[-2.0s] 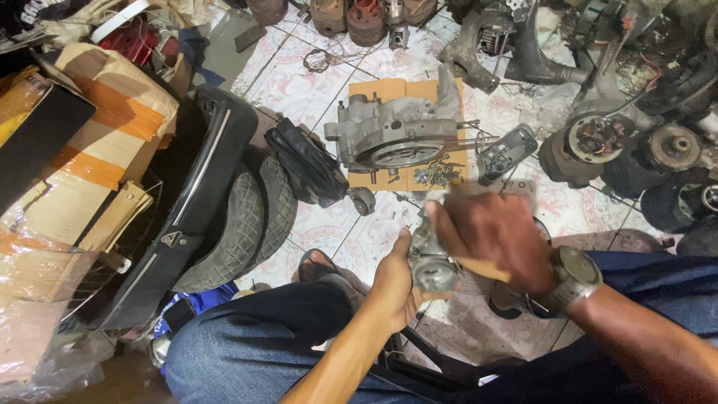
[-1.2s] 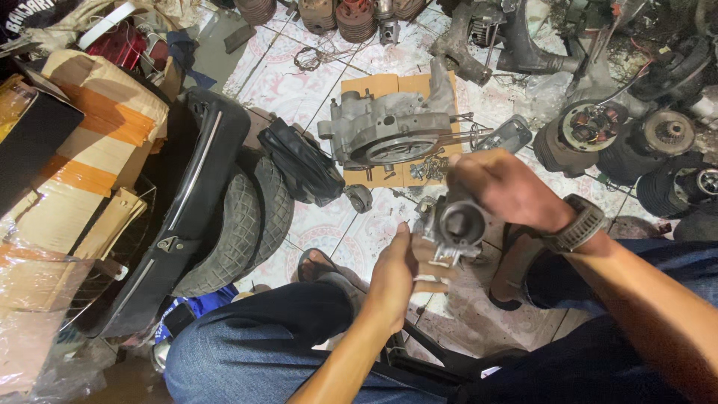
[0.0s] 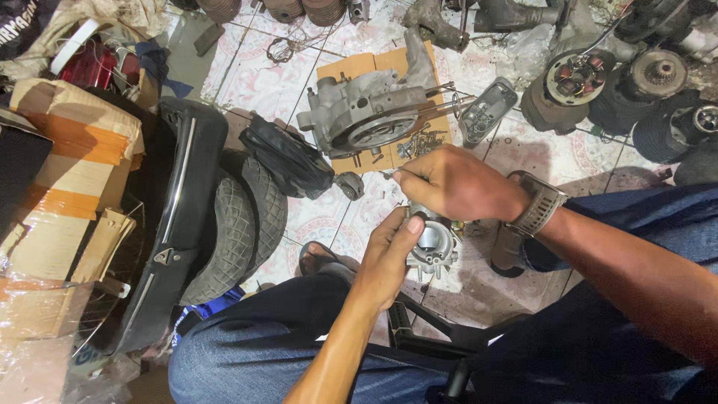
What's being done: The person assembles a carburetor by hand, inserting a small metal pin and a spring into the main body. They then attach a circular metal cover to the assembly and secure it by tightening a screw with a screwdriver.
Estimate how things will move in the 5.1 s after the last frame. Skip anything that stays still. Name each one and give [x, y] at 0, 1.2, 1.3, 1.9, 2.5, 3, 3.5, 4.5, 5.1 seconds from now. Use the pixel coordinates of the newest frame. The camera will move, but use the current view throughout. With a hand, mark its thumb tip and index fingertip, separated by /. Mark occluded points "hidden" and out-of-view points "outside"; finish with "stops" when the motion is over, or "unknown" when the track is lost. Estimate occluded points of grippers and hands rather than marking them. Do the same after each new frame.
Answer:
silver metal carburetor: [430, 236] [448, 222] [447, 222] [445, 228] [436, 231] [433, 231] [422, 229] [427, 236] [424, 235]
left hand: [416, 225]/[429, 223] [446, 283]/[424, 194] [446, 282]/[423, 195] [417, 277]/[420, 190] [416, 258]/[409, 188] [415, 265]/[410, 187] [418, 246]/[401, 181] [428, 253]/[396, 188] [425, 242]/[397, 211]
right hand: [402, 180]/[435, 209] [425, 156]/[460, 191] [425, 157]/[460, 192] [422, 163]/[458, 193] [399, 168]/[440, 189] [400, 182]/[433, 190] [393, 187]/[422, 187] [400, 187]/[429, 204] [403, 183]/[433, 202]

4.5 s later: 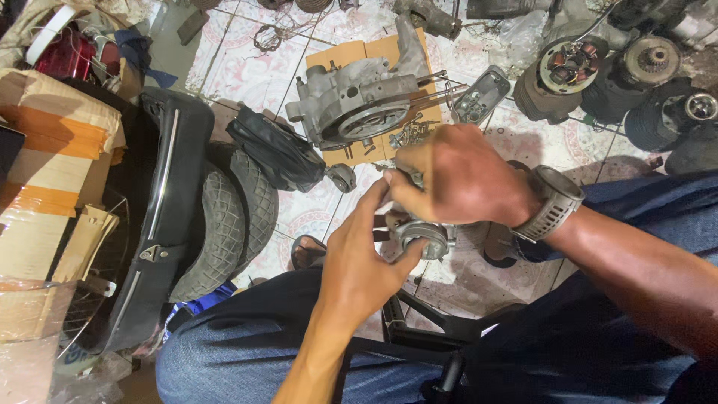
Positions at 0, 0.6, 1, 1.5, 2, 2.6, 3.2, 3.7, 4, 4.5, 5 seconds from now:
silver metal carburetor: [421, 230] [418, 230] [412, 230] [389, 208] [385, 212] [397, 196] [393, 193] [388, 174] [390, 180] [393, 188] [393, 177]
left hand: [423, 248]/[389, 181] [419, 237]/[390, 204] [409, 239]/[399, 225] [384, 224]/[371, 220] [382, 226]/[369, 227] [405, 254]/[358, 167] [394, 235]/[374, 176] [394, 216]/[372, 163] [410, 218]/[374, 159] [405, 222]/[379, 162] [418, 216]/[377, 173]
right hand: [393, 179]/[423, 197] [396, 175]/[428, 195] [382, 181]/[417, 196] [403, 176]/[387, 165] [391, 169]/[377, 170] [412, 160]/[377, 168] [422, 155]/[382, 171] [421, 146]/[384, 162] [433, 143]/[395, 152] [433, 155]/[411, 159] [428, 147]/[397, 151]

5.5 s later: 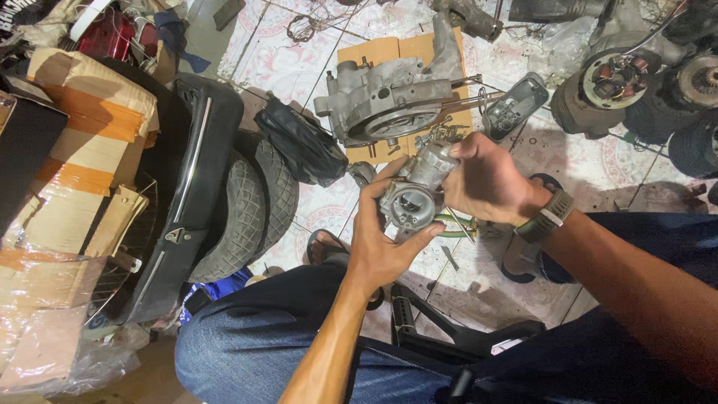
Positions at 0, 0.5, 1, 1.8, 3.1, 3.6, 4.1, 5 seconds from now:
silver metal carburetor: [416, 194] [421, 198] [421, 215] [409, 200] [403, 197] [404, 202] stops
left hand: [442, 235]/[401, 192] [445, 237]/[407, 195] [452, 257]/[402, 195] [412, 249]/[372, 184] [411, 231]/[367, 195] [417, 234]/[370, 197] stops
right hand: [456, 160]/[408, 167] [465, 161]/[423, 169] [480, 175]/[427, 167] [471, 177]/[426, 161] [461, 170]/[432, 165] [466, 178]/[422, 163] [465, 184]/[415, 166] [469, 188]/[419, 164]

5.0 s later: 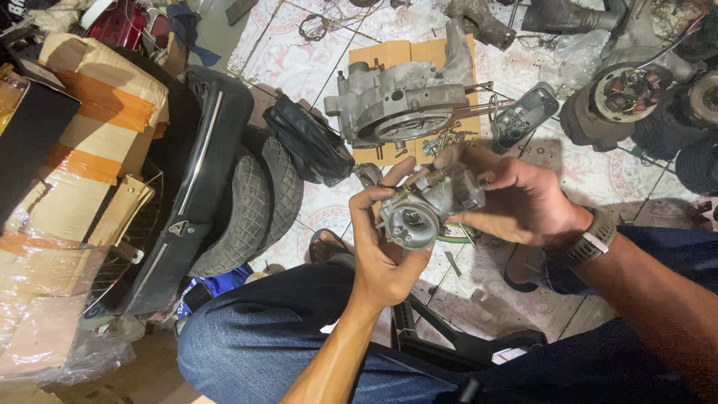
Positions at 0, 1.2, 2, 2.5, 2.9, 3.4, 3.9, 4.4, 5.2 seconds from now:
left hand: [436, 243]/[391, 203] [434, 246]/[392, 205] [436, 246]/[393, 205] [433, 245]/[392, 203] [432, 244]/[392, 202] [433, 243]/[392, 203] [434, 243]/[392, 205] [439, 245]/[398, 212] [429, 220]/[403, 185]
right hand: [489, 194]/[437, 168] [488, 205]/[435, 169] [490, 200]/[438, 164] [480, 209]/[431, 166] [491, 196]/[434, 170] [477, 213]/[432, 175] [481, 201]/[435, 173] [508, 209]/[444, 166] [466, 247]/[461, 172]

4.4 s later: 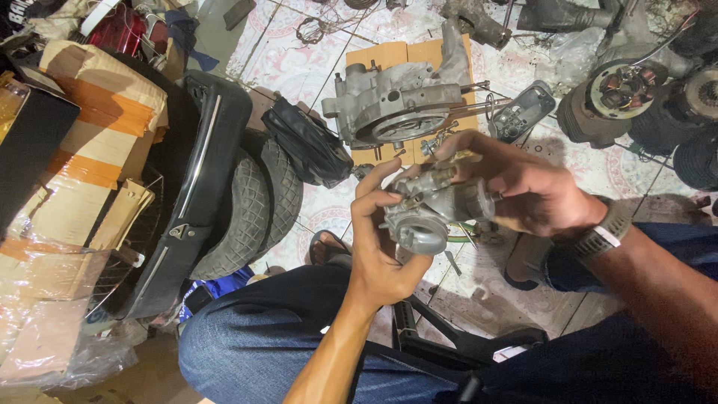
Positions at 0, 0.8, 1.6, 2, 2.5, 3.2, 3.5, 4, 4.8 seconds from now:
silver metal carburetor: [432, 208] [424, 200] [428, 196] [427, 197] [431, 188] [386, 181] [328, 160] [336, 167] [308, 154]
left hand: [435, 242]/[393, 210] [425, 218]/[398, 183] [423, 214]/[379, 171] [422, 215]/[392, 177] [409, 221]/[399, 175] [400, 214]/[354, 177] [340, 191]/[305, 177] [363, 190]/[315, 180] [321, 172]/[308, 157]
right hand: [502, 205]/[439, 164] [461, 243]/[455, 169] [467, 226]/[456, 162] [465, 229]/[456, 163] [474, 208]/[456, 155] [454, 170]/[437, 149] [436, 158]/[434, 153] [428, 165]/[423, 162] [424, 201]/[418, 189]

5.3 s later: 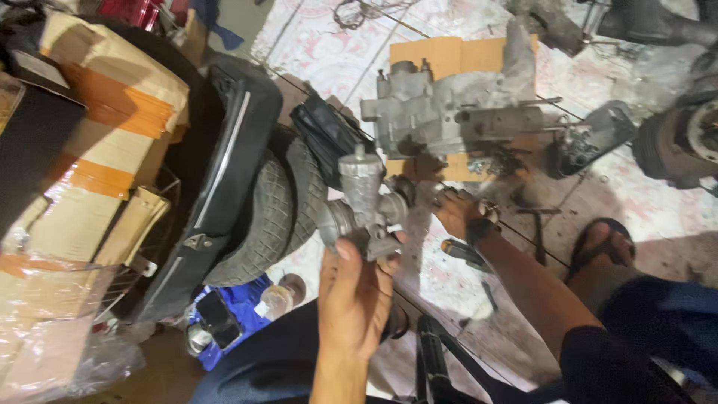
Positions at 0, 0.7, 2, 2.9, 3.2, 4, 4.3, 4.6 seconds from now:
silver metal carburetor: [362, 210] [378, 242] [470, 327] [480, 335] [494, 346] [489, 350] [488, 358] [484, 352]
small metal screw pin with spring: hidden [451, 221] [591, 394] [589, 402] outside outside outside outside
left hand: [347, 250]/[369, 223] [320, 279]/[387, 239] [435, 362]/[481, 302] [447, 369]/[496, 302] [467, 386]/[491, 328] outside/[486, 303] outside/[482, 308] outside/[470, 298]
right hand: [441, 216]/[434, 215] [455, 227]/[452, 218] outside/[604, 388] outside outside outside outside outside

